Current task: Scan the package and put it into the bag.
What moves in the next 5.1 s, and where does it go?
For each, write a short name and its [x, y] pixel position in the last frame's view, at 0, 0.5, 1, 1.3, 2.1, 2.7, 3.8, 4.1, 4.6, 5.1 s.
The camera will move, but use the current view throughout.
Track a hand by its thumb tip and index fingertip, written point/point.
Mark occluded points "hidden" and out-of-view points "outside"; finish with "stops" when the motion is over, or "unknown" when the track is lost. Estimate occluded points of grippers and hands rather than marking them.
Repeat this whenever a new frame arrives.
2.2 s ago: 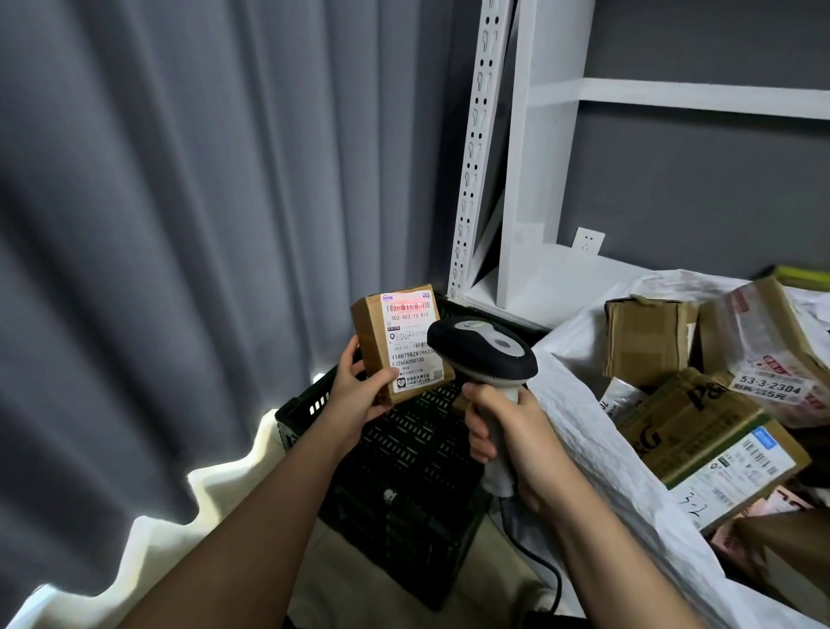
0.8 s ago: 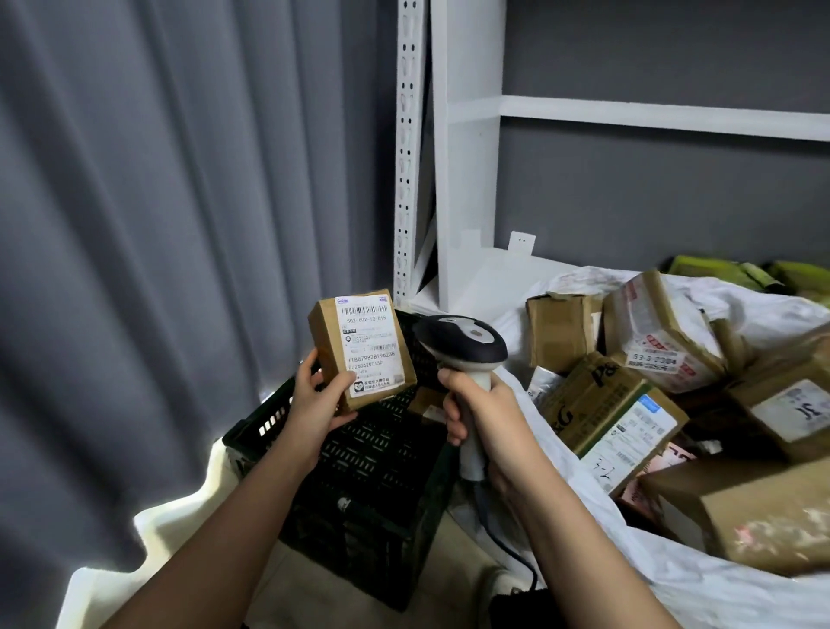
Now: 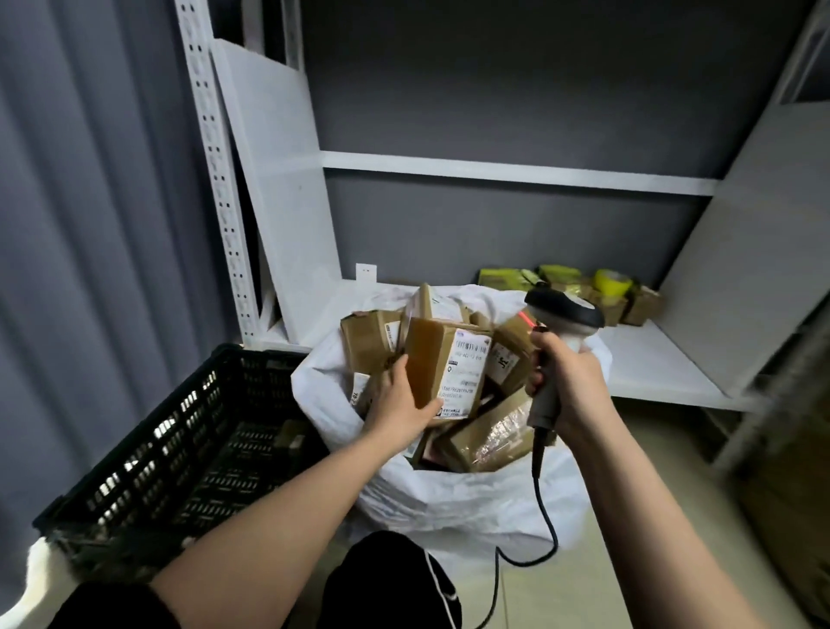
handheld barcode scanner: [558, 340] [527, 350] [500, 350] [504, 352] [268, 349] [264, 371] [288, 374] [257, 369] [257, 382] [279, 380]
brown box with large white shipping label: [447, 368] [440, 380] [450, 393] [455, 392] [457, 399] stops
flat cardboard box with blue-and-white label: [290, 437] [290, 437] [290, 437] [290, 437] [290, 437] [290, 437] [296, 427] [238, 410] [158, 406] [180, 398]
left hand: [440, 396]/[401, 353] [440, 384]/[397, 355] [442, 387]/[414, 344] [450, 373]/[414, 340] [209, 385]/[209, 382] [263, 441]/[256, 432] [282, 429]/[268, 437] [230, 424]/[229, 417] [96, 453]/[116, 412] [109, 430]/[116, 404]
right hand: [531, 337]/[540, 341] [501, 348]/[507, 353] [473, 349]/[480, 359] [478, 351]/[484, 360] [247, 355]/[259, 354] [252, 373]/[256, 374] [274, 373]/[280, 377] [240, 377]/[245, 377] [227, 384]/[239, 385] [237, 374]/[257, 373]

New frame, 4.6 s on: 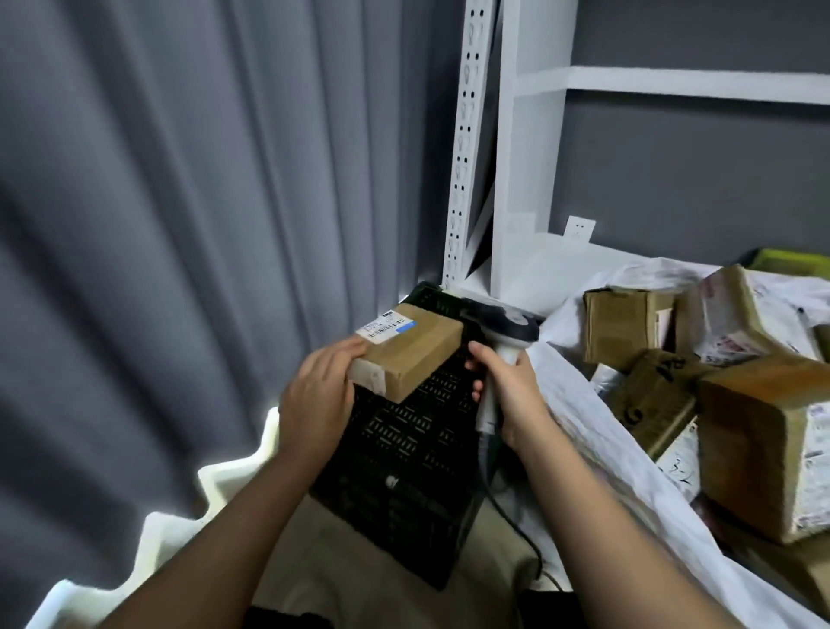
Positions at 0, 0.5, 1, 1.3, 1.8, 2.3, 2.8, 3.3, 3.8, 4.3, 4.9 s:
handheld barcode scanner: [501, 350] [531, 356] [459, 383] [488, 344] [462, 367] [446, 385] [438, 384] [436, 386] [445, 379] [662, 360] outside
flat cardboard box with blue-and-white label: [403, 350] [433, 352] [421, 483] [383, 385] [341, 314] [335, 307] [333, 308] [332, 310] [334, 314] [473, 301] outside
left hand: [344, 381]/[365, 345] [366, 368]/[376, 343] [406, 415]/[408, 407] [343, 378]/[339, 386] [325, 352]/[317, 348] [320, 347]/[311, 343] [316, 347]/[309, 343] [316, 348]/[309, 343] [315, 350]/[310, 350] [439, 320]/[432, 328] outside/[725, 242]
right hand: [469, 344]/[479, 347] [490, 338]/[500, 338] [422, 417]/[434, 388] [457, 350]/[468, 346] [432, 374]/[449, 384] [425, 397]/[440, 404] [415, 397]/[433, 405] [413, 399]/[433, 409] [419, 391]/[434, 395] [618, 364]/[637, 377] outside

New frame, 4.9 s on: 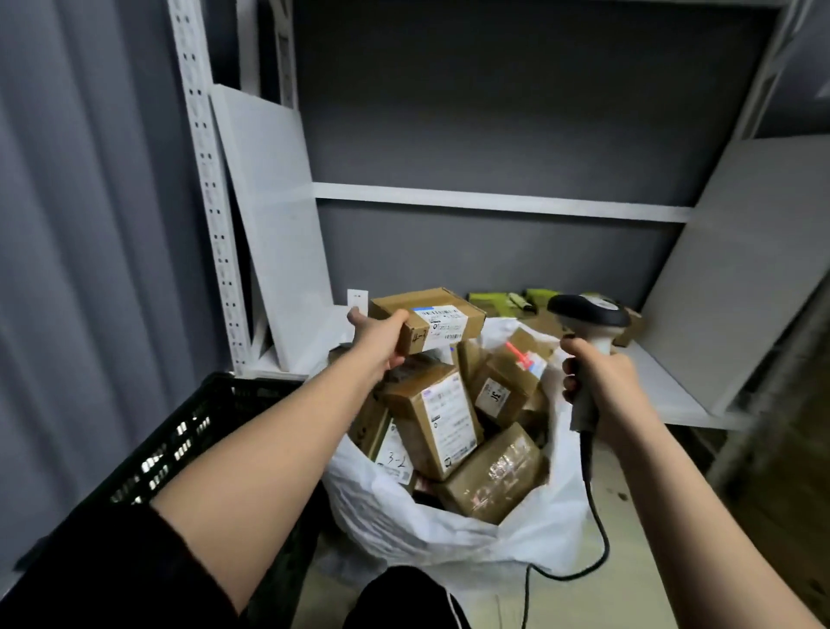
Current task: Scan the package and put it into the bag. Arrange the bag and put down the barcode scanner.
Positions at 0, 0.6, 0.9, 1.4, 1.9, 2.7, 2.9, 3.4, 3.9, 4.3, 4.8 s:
handheld barcode scanner: [589, 340] [608, 389] [592, 400] [609, 344] [619, 329] [626, 331] [586, 330] [610, 328] [698, 338] [747, 324] [821, 245]
flat cardboard box with blue-and-white label: [428, 319] [461, 336] stops
large white woven bag of parcels: [447, 467] [447, 467] [443, 450] [436, 413] [435, 405] [436, 392] [430, 405] [439, 428] [476, 462] [414, 418] [414, 418]
left hand: [405, 309]/[365, 307] [418, 326]/[399, 316] [322, 394]/[284, 401] [320, 322]/[315, 336] [290, 302]/[286, 316] [296, 290]/[288, 301] [302, 305]/[296, 320] [325, 325]/[294, 304] [415, 318]/[394, 290] [491, 323]/[480, 310] [554, 329]/[545, 332]
right hand: [559, 341]/[565, 349] [576, 399]/[592, 399] [550, 404]/[598, 407] [586, 361]/[604, 352] [598, 346]/[615, 334] [601, 349]/[620, 341] [566, 347]/[580, 338] [589, 329]/[601, 334] [686, 344]/[689, 341] [725, 338]/[747, 338] outside

